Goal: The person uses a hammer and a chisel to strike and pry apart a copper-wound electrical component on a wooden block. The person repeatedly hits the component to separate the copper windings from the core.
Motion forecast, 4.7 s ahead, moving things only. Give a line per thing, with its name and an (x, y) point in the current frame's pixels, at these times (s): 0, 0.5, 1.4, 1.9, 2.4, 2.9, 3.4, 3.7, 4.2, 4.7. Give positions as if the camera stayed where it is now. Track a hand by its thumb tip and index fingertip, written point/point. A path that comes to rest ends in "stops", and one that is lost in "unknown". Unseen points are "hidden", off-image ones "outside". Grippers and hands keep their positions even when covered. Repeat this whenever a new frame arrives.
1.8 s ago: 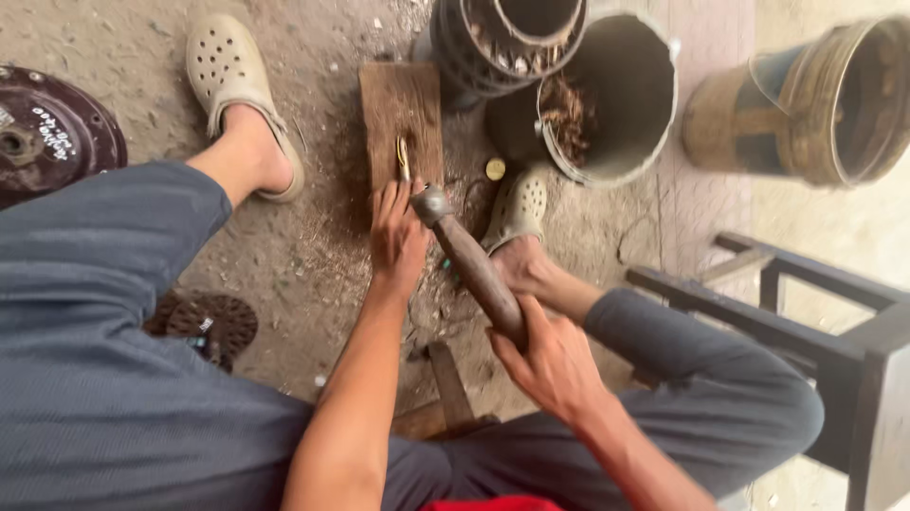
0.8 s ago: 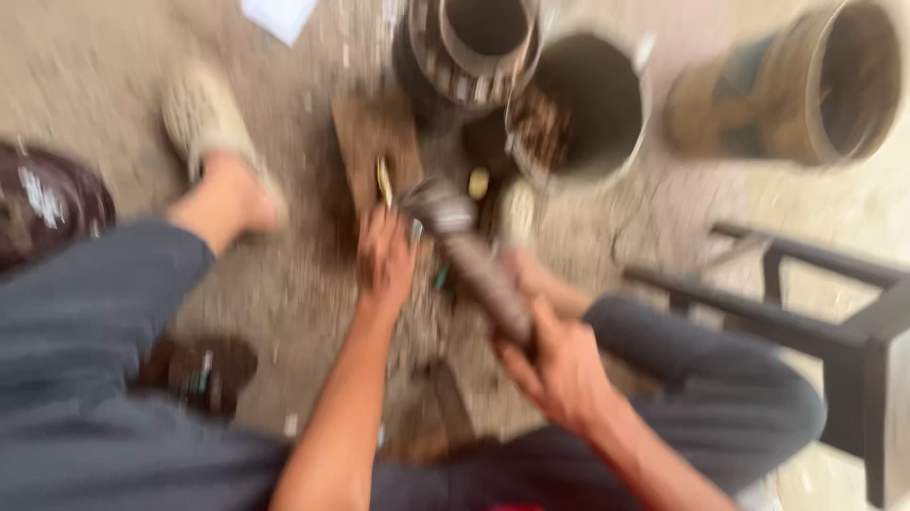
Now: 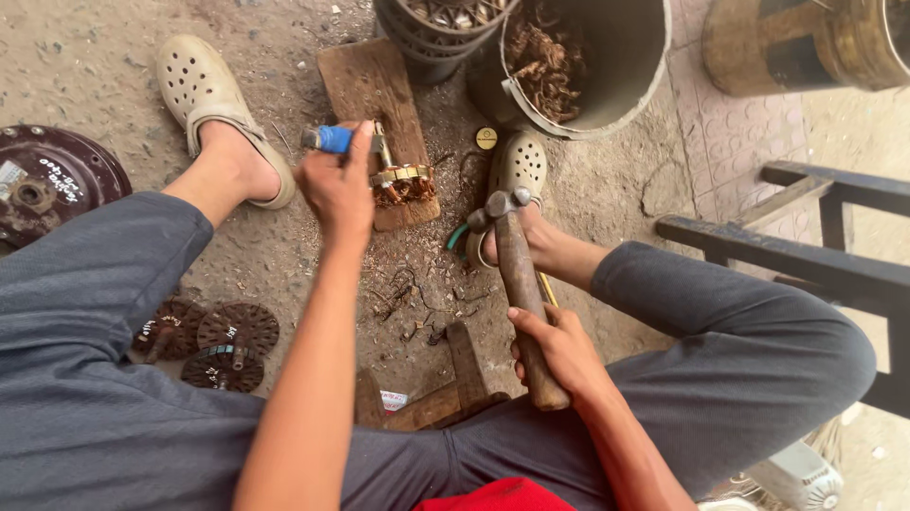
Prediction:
ball-peen hammer with wooden handle: (522, 291) (537, 274) (498, 261) (467, 265) (473, 236) (470, 247) (484, 234) (532, 242) (559, 272) (575, 279)
blue-handled chisel: (343, 142) (375, 186) hidden hidden (398, 203) (407, 206) (416, 209) (411, 192) (371, 177) (387, 209)
left hand: (367, 138)/(366, 138) (396, 183)/(393, 168) (414, 197)/(406, 151) (394, 202)/(401, 160) (412, 203)/(398, 175) (416, 206)/(404, 180) (423, 218)/(409, 192) (414, 201)/(403, 183) (380, 169)/(375, 164) (397, 208)/(377, 203)
right hand: (510, 312)/(516, 326) (523, 301)/(521, 307) (520, 330)/(534, 280) (493, 325)/(505, 286) (504, 300)/(510, 258) (516, 296)/(513, 241) (513, 292)/(523, 257) (538, 303)/(548, 276) (547, 307)/(547, 303) (560, 305)/(558, 305)

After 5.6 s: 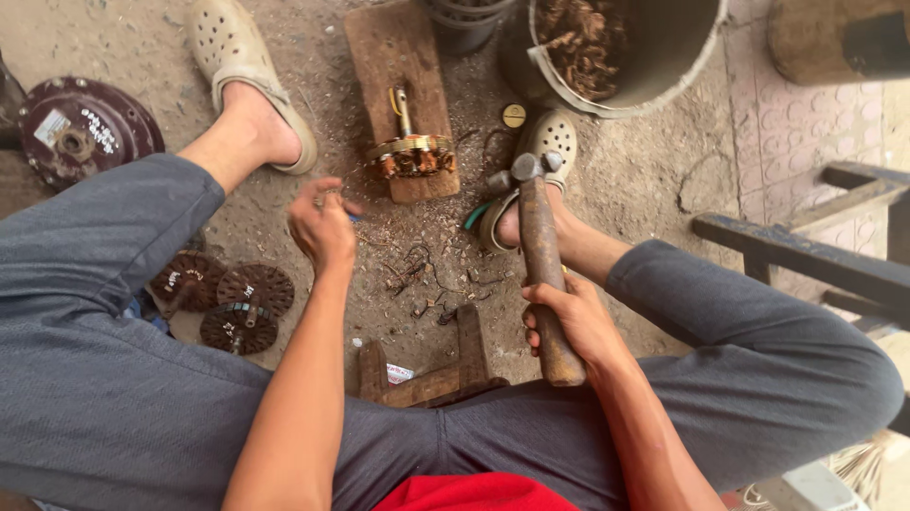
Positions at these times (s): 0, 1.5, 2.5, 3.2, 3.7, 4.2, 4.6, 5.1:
blue-handled chisel: (338, 212) (318, 159) hidden (367, 157) (425, 131) (436, 132) (434, 136) (430, 127)
left hand: (335, 191)/(338, 179) (395, 153)/(395, 134) (398, 177)/(387, 126) (340, 106)/(345, 108) (416, 135)/(412, 106) (425, 140)/(424, 120) (426, 139)/(418, 118) (416, 142)/(416, 122)
right hand: (527, 290)/(526, 287) (522, 267)/(521, 268) (525, 275)/(525, 277) (526, 297)/(525, 294) (534, 304)/(539, 289) stops

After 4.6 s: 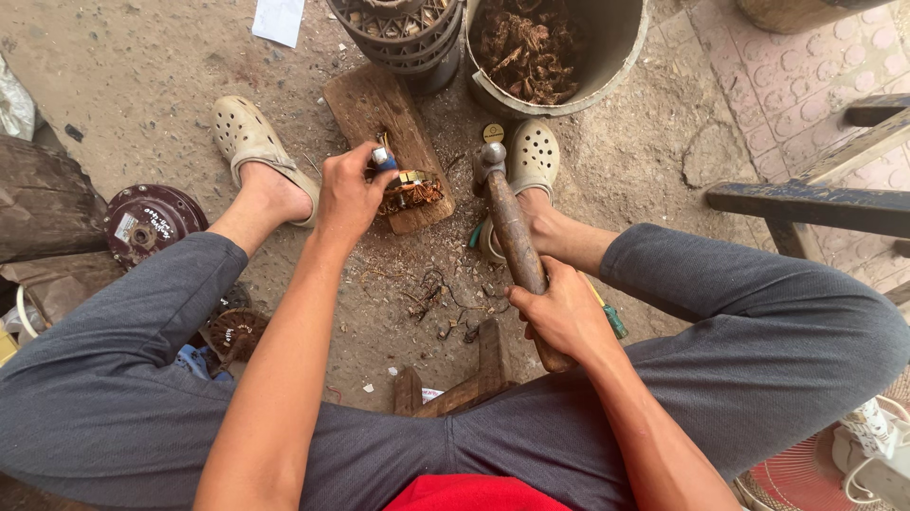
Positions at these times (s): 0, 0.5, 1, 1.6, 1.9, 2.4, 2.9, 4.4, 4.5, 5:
ball-peen hammer with wooden handle: (519, 248) (517, 250) (517, 249) (496, 239) (470, 235) (461, 225) (476, 204) (603, 255) (614, 238) (574, 233)
blue-handled chisel: (387, 166) (391, 159) (393, 162) (426, 185) (427, 187) (428, 190) (429, 194) (497, 104) (497, 104) (493, 114)
left hand: (396, 169)/(384, 154) (393, 174)/(389, 157) (407, 183)/(408, 161) (428, 197)/(417, 189) (427, 201)/(427, 198) (425, 198)/(427, 181) (417, 196)/(427, 183) (365, 133)/(362, 115) (409, 153)/(413, 143) (492, 135)/(489, 129)
right hand: (510, 290)/(522, 281) (511, 293)/(520, 279) (506, 296)/(523, 268) (494, 302)/(509, 262) (480, 285)/(505, 252) (475, 276)/(496, 248) (486, 278)/(508, 244) (587, 279)/(589, 295) (596, 267)/(595, 283) (568, 259)/(557, 267)

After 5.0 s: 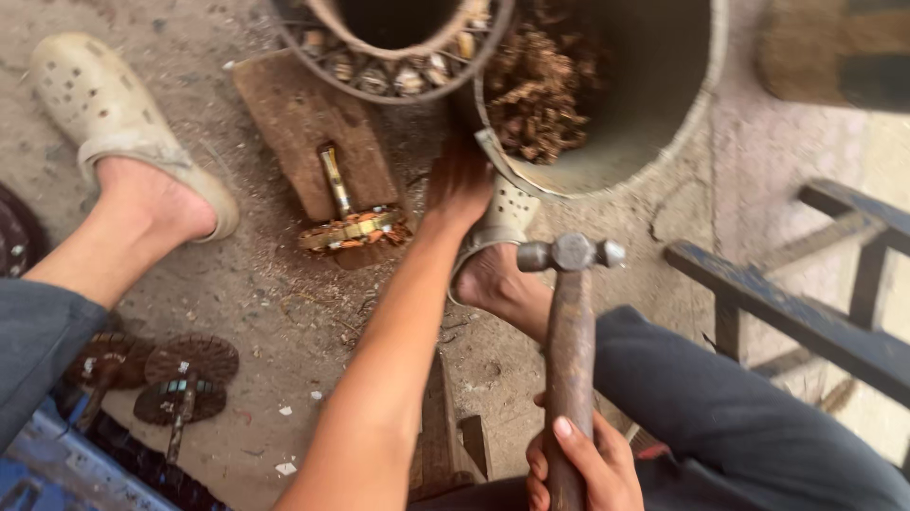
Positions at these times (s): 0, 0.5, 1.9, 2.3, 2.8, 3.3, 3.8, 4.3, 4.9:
ball-peen hammer with wooden handle: (570, 369) (575, 361) (618, 475) (617, 477) (539, 433) (486, 390) (542, 399) (461, 390) (467, 356)
blue-handled chisel: (505, 186) (493, 178) (390, 258) (396, 251) (400, 250) (402, 272) (407, 244) (407, 264) (406, 292)
left hand: (485, 163)/(481, 149) (486, 211)/(484, 215) (394, 236)/(394, 222) (407, 231)/(409, 216) (406, 237)/(405, 212) (399, 247)/(407, 223) (395, 254)/(405, 226) (402, 263)/(400, 222) (413, 268)/(430, 236)
right hand: (562, 417)/(540, 394) (568, 408)/(546, 387) (622, 495)/(579, 462) (605, 507)/(574, 466) outside/(539, 455) (499, 472)/(529, 408) (499, 498)/(520, 438) (470, 481)/(499, 435) (484, 449)/(517, 417)

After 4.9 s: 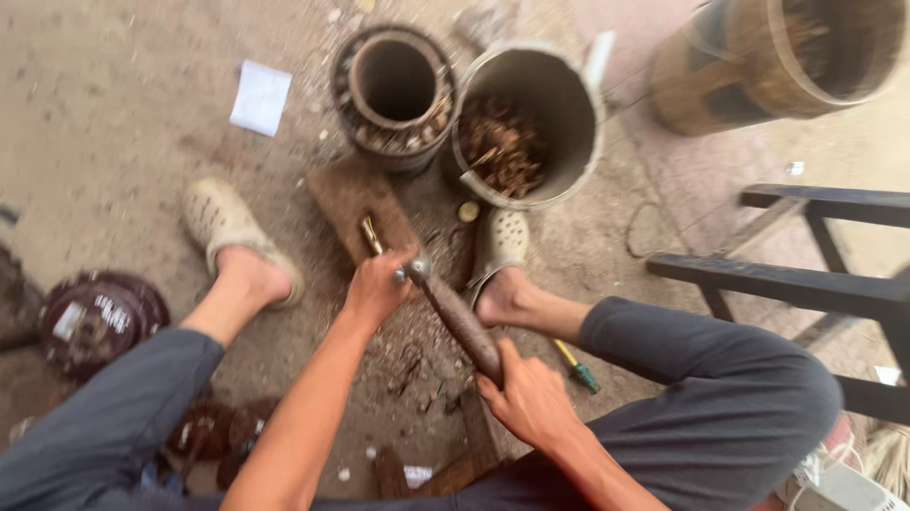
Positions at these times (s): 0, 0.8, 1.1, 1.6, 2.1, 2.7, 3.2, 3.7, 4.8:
ball-peen hammer with wooden handle: (458, 318) (490, 309) (497, 307) (494, 306) (495, 312) (493, 312) (492, 316) (465, 323) (444, 333)
blue-handled chisel: (400, 275) (377, 257) (363, 257) (340, 254) (358, 253) (377, 271) (392, 280) hidden hidden
left hand: (408, 278)/(413, 250) (394, 259)/(387, 265) (384, 257)/(383, 260) (366, 250)/(364, 252) (377, 259)/(376, 244) (390, 268)/(387, 259) (392, 271)/(384, 240) (402, 288)/(387, 251) (406, 284)/(386, 248)
right hand: (491, 387)/(512, 359) (485, 340)/(496, 334) (489, 334)/(499, 332) (489, 335)/(501, 331) (488, 344)/(501, 339) (489, 346)/(508, 344) (498, 370)/(511, 343) (481, 387)/(499, 367) (479, 385)/(499, 352)

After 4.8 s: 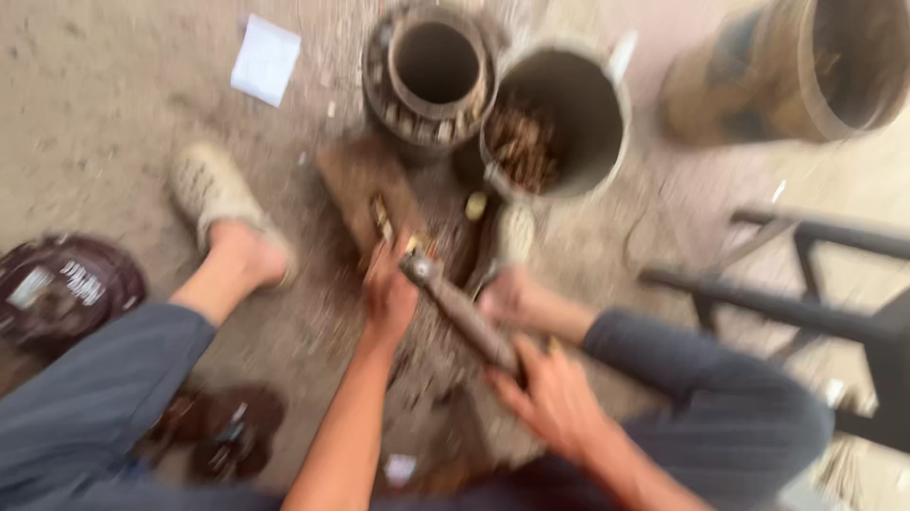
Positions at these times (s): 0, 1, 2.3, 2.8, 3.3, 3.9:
ball-peen hammer with wooden handle: (462, 312) (498, 291) (540, 328) (548, 346) (553, 349) (524, 336)
blue-handled chisel: hidden (416, 239) (338, 190) (343, 234) (361, 243) (396, 243)
left hand: (411, 253)/(399, 212) (414, 251)/(407, 214) (355, 202)/(359, 195) (366, 230)/(360, 226) (384, 227)/(378, 231) (411, 232)/(406, 215)
right hand: (493, 371)/(516, 340) (498, 364)/(520, 340) (534, 361)/(535, 374) (543, 364)/(535, 381) (549, 362)/(536, 378) (522, 377)/(526, 376)

